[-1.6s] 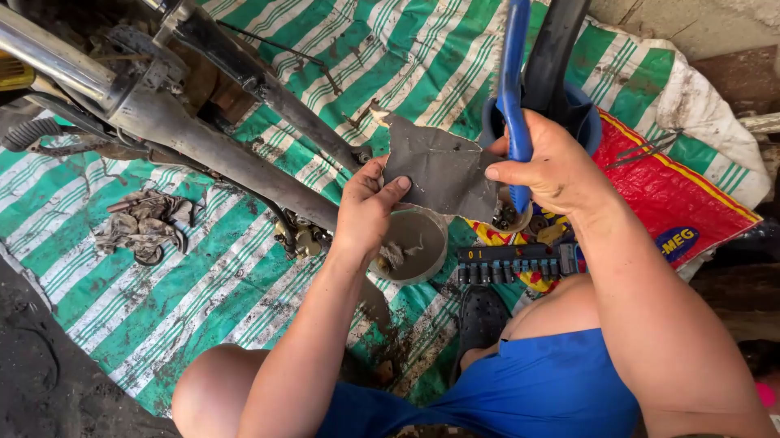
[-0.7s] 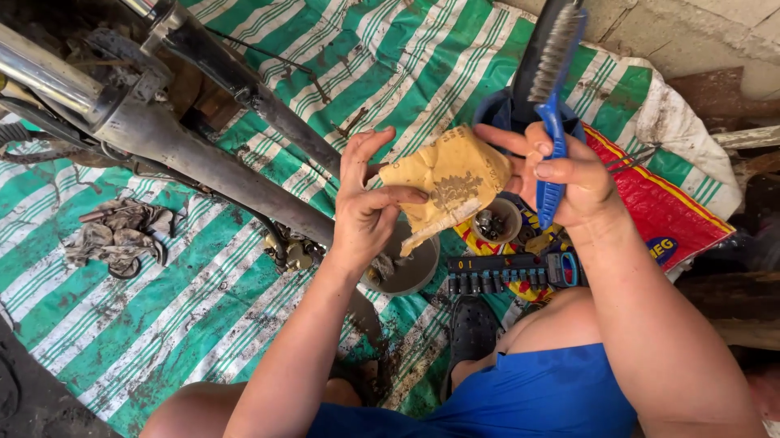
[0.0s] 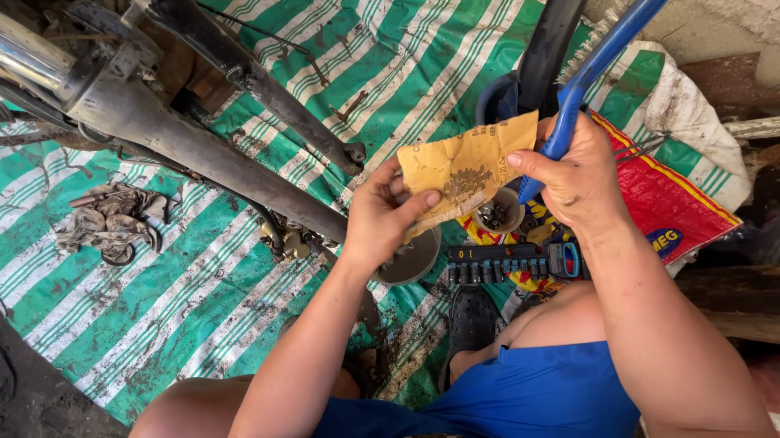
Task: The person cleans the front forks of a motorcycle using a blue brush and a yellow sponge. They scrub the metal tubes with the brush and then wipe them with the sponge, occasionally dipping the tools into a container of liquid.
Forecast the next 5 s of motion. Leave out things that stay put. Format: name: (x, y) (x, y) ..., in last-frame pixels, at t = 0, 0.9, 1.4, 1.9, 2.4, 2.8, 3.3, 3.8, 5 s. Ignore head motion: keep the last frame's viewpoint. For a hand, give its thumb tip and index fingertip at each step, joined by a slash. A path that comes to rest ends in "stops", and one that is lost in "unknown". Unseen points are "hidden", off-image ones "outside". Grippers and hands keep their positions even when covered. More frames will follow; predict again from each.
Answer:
blue wire brush: (573, 97) (537, 109) (530, 106) (498, 123) (517, 107) (501, 113) (537, 100) (643, 123) (523, 116)
large gray sandpaper sheet with yellow backing: (463, 172) (444, 187) (458, 197) (438, 223) (434, 228) (422, 220) (424, 217) (495, 275) (539, 254)
small gray sandpaper strip with yellow backing: hidden hidden hidden hidden hidden (471, 189) (482, 166) (582, 140) (484, 174)
left hand: (436, 199)/(420, 156) (427, 205)/(450, 206) (425, 186)/(433, 172) (446, 191)/(451, 187) (449, 187)/(451, 183) (442, 202)/(436, 191) (442, 186)/(435, 184) (492, 259)/(495, 238) (442, 181)/(469, 172)
right hand: (504, 163)/(548, 149) (498, 179)/(520, 171) (490, 183)/(499, 158) (457, 193)/(468, 173) (457, 179)/(476, 165) (458, 184)/(483, 168) (465, 164)/(505, 150) (584, 136)/(622, 124) (473, 178)/(502, 166)

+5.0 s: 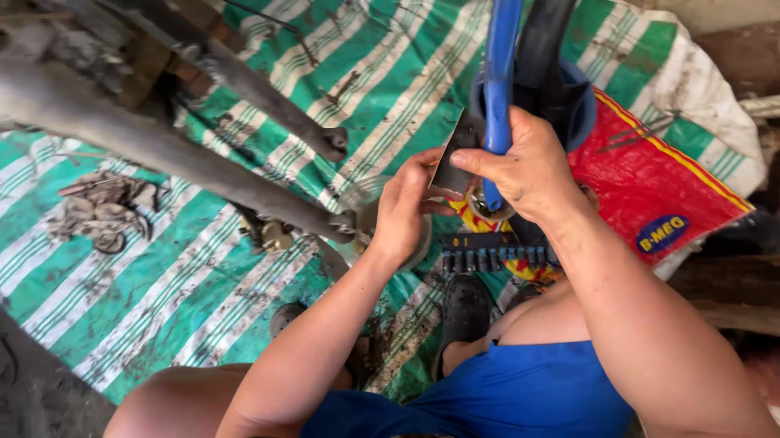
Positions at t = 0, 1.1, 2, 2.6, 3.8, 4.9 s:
blue wire brush: (497, 91) (578, 145) (360, 178) hidden (361, 181) (393, 180)
small gray sandpaper strip with yellow backing: (457, 156) hidden (310, 290) hidden hidden hidden
left hand: (410, 164)/(443, 153) (406, 238)/(404, 242) (301, 299)/(318, 285) (321, 297)/(342, 287) (344, 272)/(308, 282) (345, 278)/(307, 285)
right hand: (445, 160)/(476, 147) (560, 212)/(557, 198) (368, 193)/(374, 210) (398, 246)/(403, 234) (382, 195)/(390, 189) (406, 192)/(417, 193)

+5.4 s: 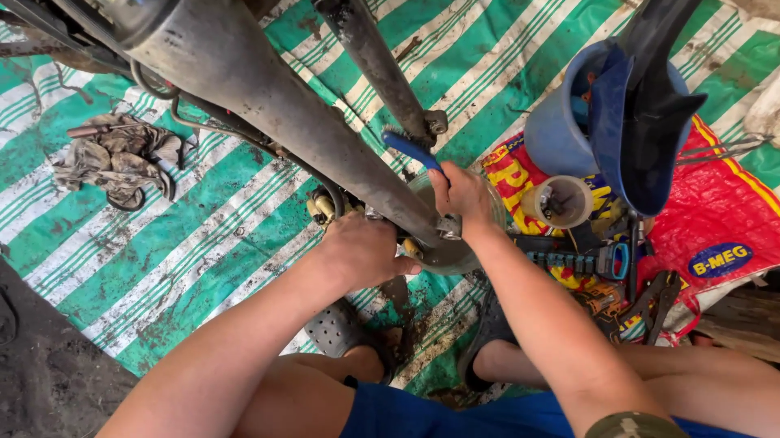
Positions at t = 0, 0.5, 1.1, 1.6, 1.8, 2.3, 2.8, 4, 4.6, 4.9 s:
blue wire brush: (419, 155) (449, 166) (433, 140) (439, 163) (436, 152) (438, 207) hidden (440, 161) (440, 152) (436, 166)
right hand: (430, 172)/(445, 187) (460, 186)/(465, 204) (431, 161)/(437, 182) (446, 184)/(446, 206) (438, 176)/(435, 202) (454, 233)/(470, 236) (455, 237)/(461, 245) (448, 178)/(449, 211) (442, 165)/(447, 196) (438, 188)/(444, 212)

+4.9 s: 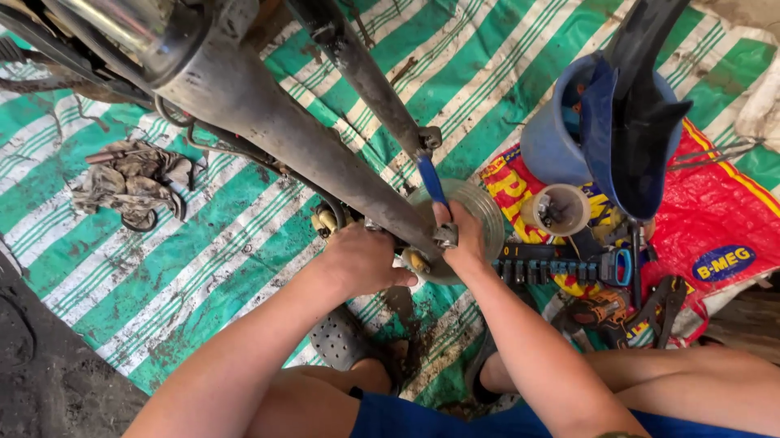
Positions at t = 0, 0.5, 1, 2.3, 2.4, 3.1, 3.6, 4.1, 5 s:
blue wire brush: (431, 181) (446, 182) (445, 190) (451, 260) stops
small gray sandpaper strip with yellow backing: hidden hidden hidden (495, 153) (491, 153) hidden hidden (461, 135) (375, 66)
left hand: (415, 280)/(375, 269) (416, 290)/(376, 276) (416, 286)/(377, 272) (489, 149)/(484, 136) (488, 149)/(482, 130) (415, 302)/(400, 309) (418, 324)/(421, 287) (302, 150)/(310, 156) (364, 78)/(334, 74)
right hand: (435, 202)/(442, 225) (454, 198)/(473, 203) (456, 205)/(474, 216) (517, 156)/(510, 134) (513, 153)/(508, 133) (438, 220)/(438, 219) (433, 219)/(432, 212) (457, 135)/(465, 136) (368, 82)/(377, 49)

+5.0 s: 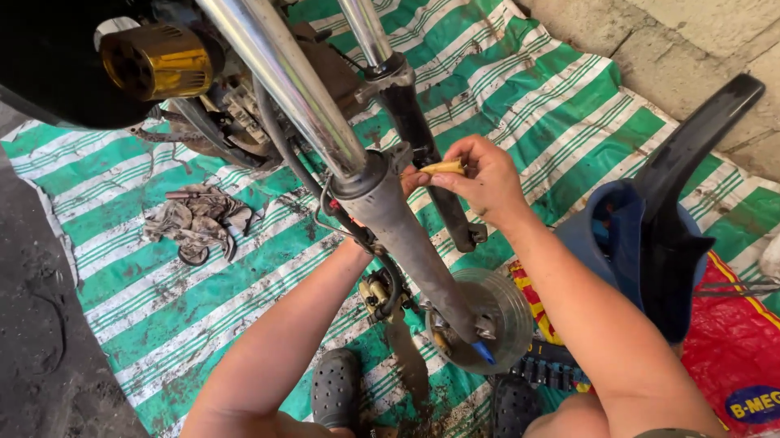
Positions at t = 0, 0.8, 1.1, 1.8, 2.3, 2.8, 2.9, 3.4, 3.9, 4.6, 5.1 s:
small gray sandpaper strip with yellow backing: (444, 168) (444, 162) (443, 163) (428, 169) (419, 173) (425, 191) (429, 181) hidden hidden (440, 171) (443, 204)
left hand: (432, 175)/(408, 167) (408, 190)/(396, 185) (425, 180)/(405, 183) (399, 183)/(394, 178) (402, 183)/(393, 183) (404, 180)/(400, 167) (414, 186)/(406, 167) (403, 182)/(392, 178) (401, 178)/(390, 177) (429, 182)/(404, 188) (433, 210)/(420, 210)
right hand: (436, 179)/(449, 156) (426, 175)/(438, 155) (430, 172)/(434, 165) (427, 178)/(438, 169) (416, 178)/(441, 176) (423, 198)/(432, 160) (423, 188)/(432, 157) (422, 176)/(431, 160) (417, 173)/(433, 168) (439, 171)/(447, 190) (446, 200)/(456, 209)

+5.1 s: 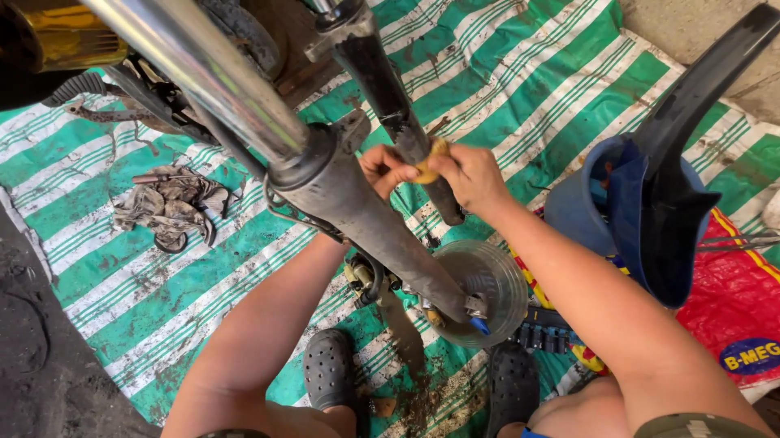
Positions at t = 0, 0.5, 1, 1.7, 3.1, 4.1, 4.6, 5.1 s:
small gray sandpaper strip with yellow backing: (429, 164) (442, 185) (425, 171) (465, 211) (468, 216) (465, 212) hidden hidden
left hand: (418, 172)/(403, 173) (430, 194)/(417, 188) (412, 175)/(400, 170) (435, 215)/(427, 198) (461, 174)/(451, 164) stops
right hand: (431, 160)/(443, 169) (438, 186)/(456, 184) (417, 174)/(443, 171) (476, 212)/(493, 215) (448, 212)/(474, 211) (443, 211)/(461, 191) (436, 214)/(459, 190) (434, 211)/(458, 188)

